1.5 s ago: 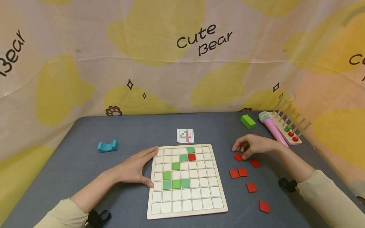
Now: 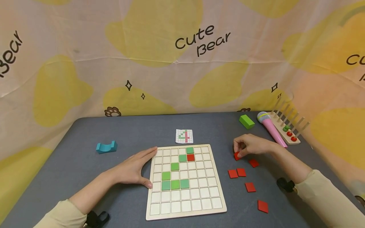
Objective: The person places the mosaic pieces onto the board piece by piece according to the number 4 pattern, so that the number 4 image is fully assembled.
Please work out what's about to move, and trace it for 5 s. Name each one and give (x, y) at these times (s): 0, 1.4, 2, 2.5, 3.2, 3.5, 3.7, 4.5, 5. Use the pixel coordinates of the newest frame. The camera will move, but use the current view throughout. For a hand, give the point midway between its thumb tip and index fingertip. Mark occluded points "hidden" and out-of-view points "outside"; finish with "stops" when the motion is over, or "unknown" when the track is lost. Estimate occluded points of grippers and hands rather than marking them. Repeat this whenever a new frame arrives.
red square mosaic tile: (237, 156) (202, 158) (193, 162) (192, 165) stops
right hand: (235, 155) (200, 156) (190, 160) (190, 162) (190, 163) (197, 157) (204, 156) (228, 167) (229, 173)

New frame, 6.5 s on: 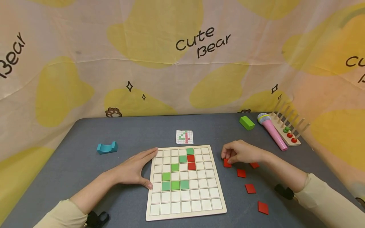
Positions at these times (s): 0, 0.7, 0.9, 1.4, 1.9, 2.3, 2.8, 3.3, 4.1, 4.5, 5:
red square mosaic tile: (227, 163) (211, 161) (205, 163) (196, 171) (193, 173) stops
right hand: (224, 162) (208, 160) (203, 162) (194, 169) (192, 171) (192, 172) (191, 172) (196, 164) (232, 164) (238, 170) (240, 173)

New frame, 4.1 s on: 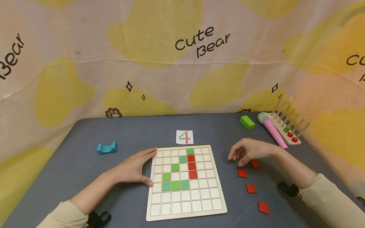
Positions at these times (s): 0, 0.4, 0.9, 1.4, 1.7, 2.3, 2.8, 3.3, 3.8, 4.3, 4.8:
red square mosaic tile: (242, 173) (242, 173) (242, 173) (241, 172) (238, 168) (235, 163) (224, 161) (209, 166) (197, 177) (194, 183) (194, 184)
right hand: (232, 164) (238, 170) (240, 173) (238, 173) (238, 169) (233, 163) (221, 161) (207, 165) (196, 175) (193, 181) (194, 182)

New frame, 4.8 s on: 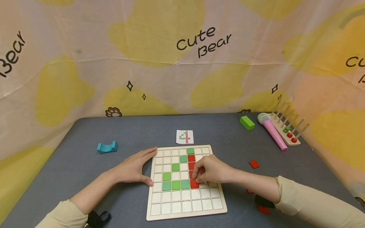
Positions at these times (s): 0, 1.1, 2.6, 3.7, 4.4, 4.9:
red square mosaic tile: (254, 164) (254, 164) (254, 164) (254, 164) (252, 162) (235, 161)
right hand: (194, 182) (205, 164) (251, 161) (252, 164) (251, 163) (233, 161)

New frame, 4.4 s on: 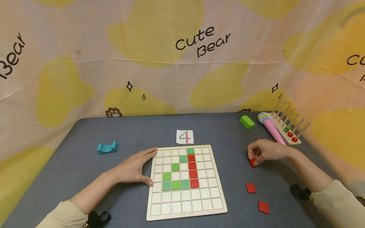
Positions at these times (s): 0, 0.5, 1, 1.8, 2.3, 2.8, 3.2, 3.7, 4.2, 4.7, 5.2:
red square mosaic tile: (252, 162) (235, 161) (219, 167) (200, 185) (196, 191) stops
right hand: (251, 163) (233, 161) (216, 167) (198, 183) (195, 189) (195, 192) (195, 190) (206, 172) (224, 161) (235, 175) (248, 186)

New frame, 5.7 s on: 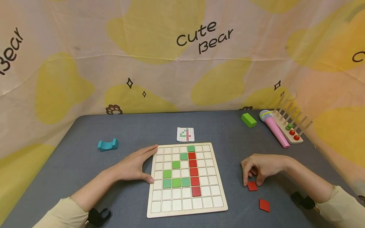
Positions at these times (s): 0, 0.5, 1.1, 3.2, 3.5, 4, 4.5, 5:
red square mosaic tile: (252, 186) (252, 186) (246, 178) (204, 189) (200, 195) (197, 201) stops
right hand: (251, 187) (250, 187) (246, 179) (203, 188) (199, 193) (196, 199) stops

